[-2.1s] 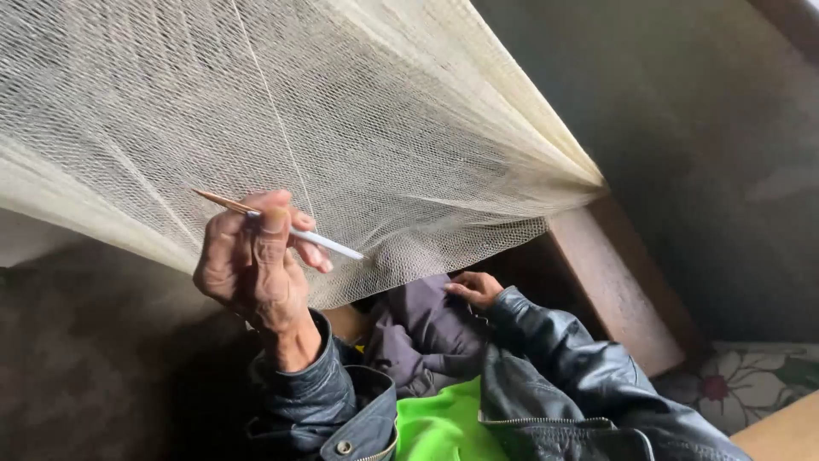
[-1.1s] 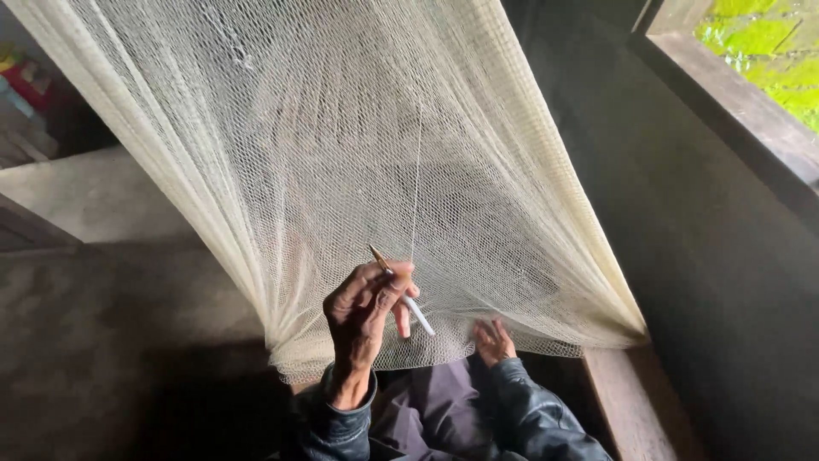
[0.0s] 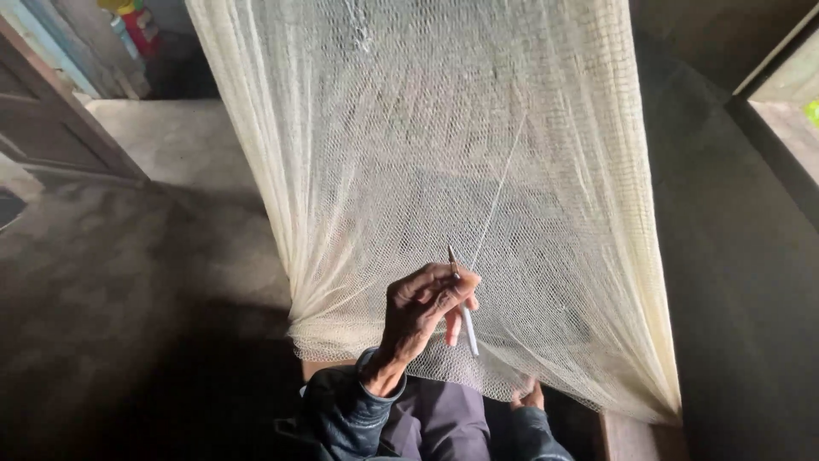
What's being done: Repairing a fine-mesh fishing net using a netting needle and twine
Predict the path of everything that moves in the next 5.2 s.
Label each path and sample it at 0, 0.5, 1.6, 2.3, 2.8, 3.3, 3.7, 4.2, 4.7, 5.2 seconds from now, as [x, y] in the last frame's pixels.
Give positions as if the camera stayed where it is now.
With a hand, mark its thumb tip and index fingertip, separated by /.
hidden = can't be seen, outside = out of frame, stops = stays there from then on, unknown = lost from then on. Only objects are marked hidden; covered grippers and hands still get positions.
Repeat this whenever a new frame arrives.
netting needle wound with white twine: [463, 307] [452, 305] [450, 311] [441, 309] [428, 301] [434, 321] [434, 320] [448, 328] [433, 381] [461, 373]
cream fine-mesh fishing net: [454, 192] [454, 194] [469, 189] [500, 211] [485, 217] [448, 214] [465, 209] [492, 208] [484, 201] [496, 202]
left hand: [463, 289]/[472, 282] [450, 283]/[459, 279] [443, 280]/[452, 278] [437, 283]/[444, 281] [422, 280]/[430, 278] [428, 297]/[436, 297] [428, 298]/[437, 298] [438, 307]/[454, 299] [415, 364]/[436, 373] [433, 365]/[459, 351]
right hand: [510, 387]/[529, 372] [545, 389]/[537, 380] [622, 420]/[570, 354] [607, 446]/[580, 415] outside/[545, 433] [531, 459]/[544, 431] [513, 447]/[500, 434] [534, 350]/[542, 340] [524, 187]/[528, 184] [478, 265]/[476, 261]

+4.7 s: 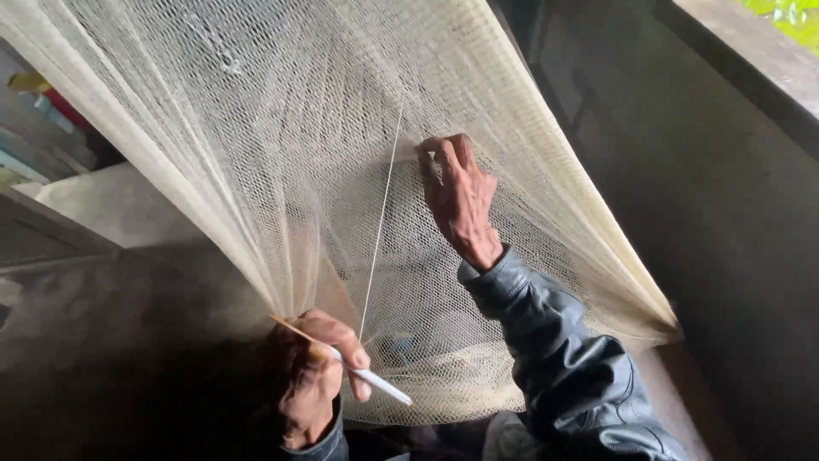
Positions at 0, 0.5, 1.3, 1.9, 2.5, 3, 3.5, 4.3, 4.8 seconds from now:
netting needle wound with white twine: [351, 366] [371, 351] [321, 354] [242, 415] [209, 437] [185, 454] [141, 292] [274, 108] [321, 108]
cream fine-mesh fishing net: [365, 179] [352, 179] [340, 199] [348, 204] [345, 208] [348, 210] [356, 205] stops
left hand: [321, 356]/[359, 358] [341, 352]/[366, 331] [292, 362]/[314, 344] [173, 442]/[208, 411] outside [140, 442]/[171, 438] [211, 271]/[257, 247] [303, 134]/[291, 121] [339, 138]/[332, 112]
right hand: [421, 153]/[425, 149] [389, 242]/[384, 239] [372, 276]/[359, 272] [375, 271]/[357, 268] [376, 273]/[356, 269] [373, 275]/[358, 269] [366, 274]/[355, 268] stops

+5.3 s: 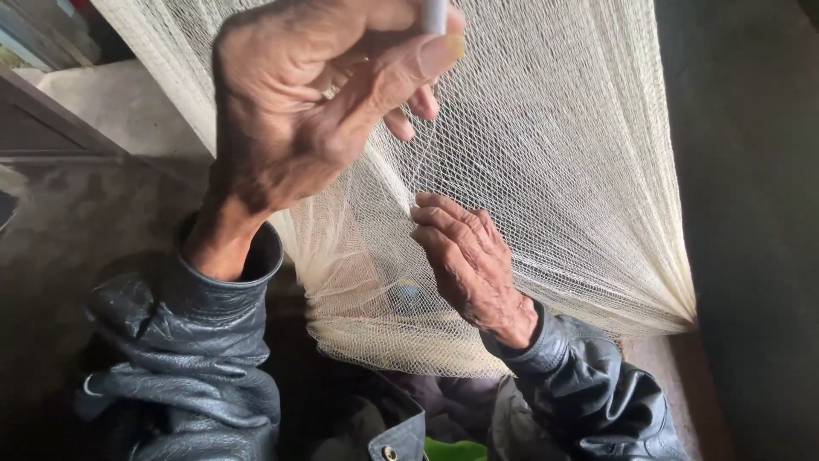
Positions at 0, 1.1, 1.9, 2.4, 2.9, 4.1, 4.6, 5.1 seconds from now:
netting needle wound with white twine: [435, 18] [457, 22] [471, 19] [479, 19] [480, 14] [474, 6] [463, 28] [453, 38]
left hand: [439, 54]/[444, 22] [465, 57]/[475, 28] [480, 46]/[479, 43] [483, 36]/[476, 47] [484, 36]/[478, 54] [478, 21]/[432, 62] [464, 56]/outside [430, 56]/[427, 61]

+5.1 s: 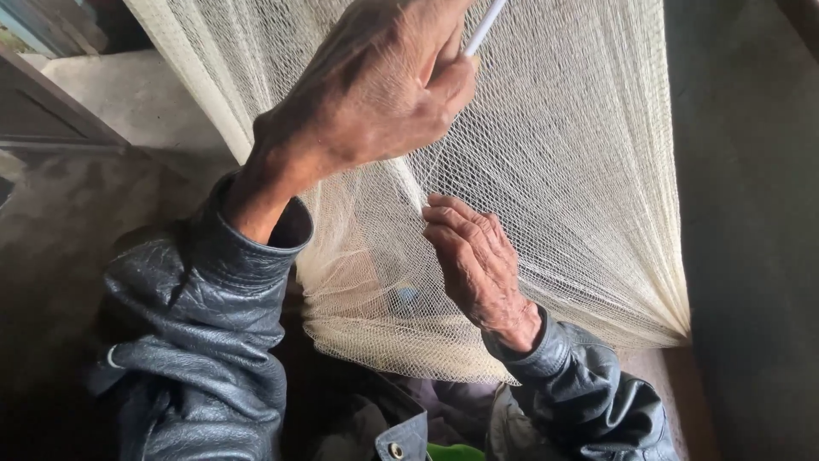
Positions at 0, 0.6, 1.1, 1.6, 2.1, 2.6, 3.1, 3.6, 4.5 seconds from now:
netting needle wound with white twine: [477, 40] [474, 31] [467, 38] [460, 56] [431, 76] [447, 75] [448, 118] [429, 209] [425, 220]
cream fine-mesh fishing net: [466, 166] [464, 163] [460, 160] [461, 158] [469, 147] [476, 134] [458, 135] stops
left hand: [452, 56]/[451, 61] [478, 42]/[425, 68] [464, 49]/[461, 36] [457, 59]/[451, 30] [449, 48]/outside [455, 66]/outside [395, 105]/[369, 30] [389, 196]/[413, 182] [424, 238]/[432, 217]
right hand: [434, 235]/[423, 224] [438, 228]/[424, 215] [446, 222]/[433, 215] [453, 222]/[437, 208] [448, 201]/[437, 180] [414, 178]/[427, 156] [414, 206]/[422, 222] [418, 276]/[420, 286] [594, 63]/[649, 30]

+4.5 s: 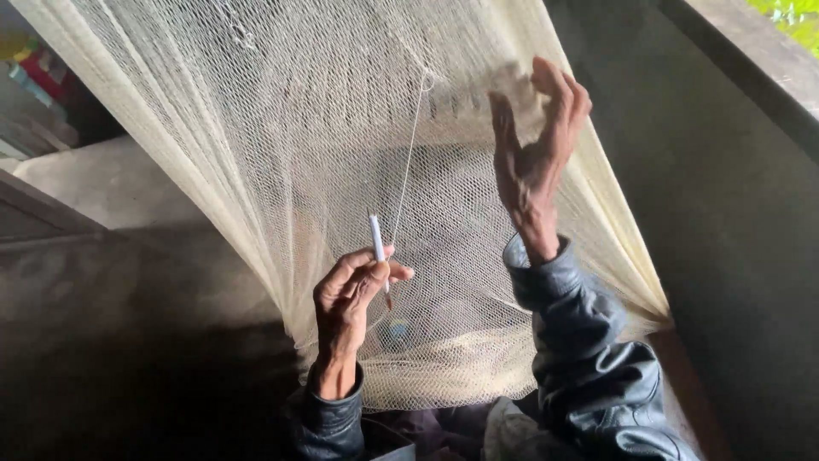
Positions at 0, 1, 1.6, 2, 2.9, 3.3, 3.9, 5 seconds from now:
netting needle wound with white twine: [380, 256] [356, 229] [351, 226] [349, 226] [374, 101] [372, 72] [370, 74] [401, 90]
left hand: [382, 273]/[386, 252] [381, 220]/[380, 201] [373, 228]/[371, 208] [376, 229]/[377, 208] [397, 130]/[393, 103] [395, 93]/[394, 75] [395, 92]/[392, 74] [405, 119]/[409, 108]
right hand: [494, 103]/[530, 72] [439, 102]/[422, 93] [438, 97]/[427, 87] [439, 116]/[428, 101] [443, 120]/[434, 112] [444, 120]/[433, 117] [445, 124]/[435, 120] [414, 171]/[414, 174]

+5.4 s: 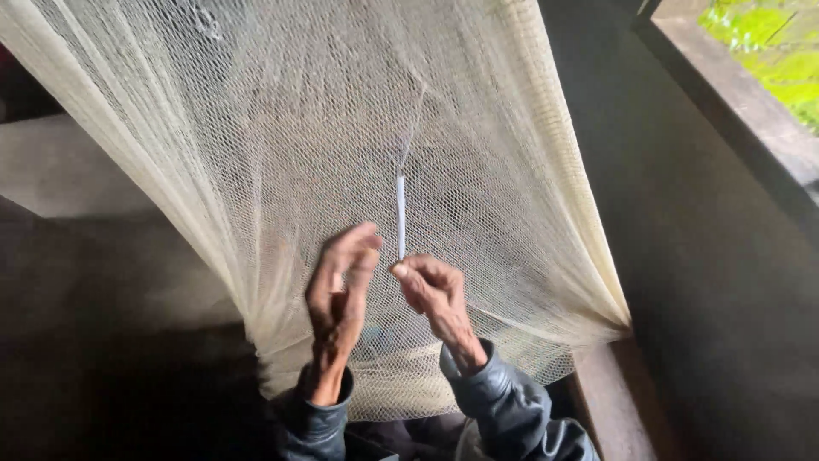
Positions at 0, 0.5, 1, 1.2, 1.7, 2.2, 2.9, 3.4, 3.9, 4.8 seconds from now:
netting needle wound with white twine: [401, 220] [392, 277] [401, 300] [397, 305] [401, 315] [366, 310] [339, 214] [345, 194] [302, 223] [264, 244]
cream fine-mesh fishing net: [371, 173] [371, 173] [371, 173] [371, 173] [371, 173] [316, 176] [285, 168] [285, 179] [318, 171] [316, 183]
left hand: [367, 251]/[365, 227] [379, 310]/[389, 294] [388, 322]/[398, 308] [386, 326]/[387, 311] [381, 354]/[394, 323] [354, 350]/[354, 320] [376, 216]/[375, 214] [380, 194]/[372, 186] [342, 219]/[345, 218] [308, 240]/[313, 239]
right hand: [395, 271]/[394, 281] [381, 348]/[374, 354] [380, 402]/[380, 396] [387, 396]/[385, 391] [497, 166]/[568, 107] [457, 129]/[494, 131] [401, 207]/[430, 189] [405, 206]/[433, 189] [424, 182]/[448, 171] [439, 158]/[459, 152]

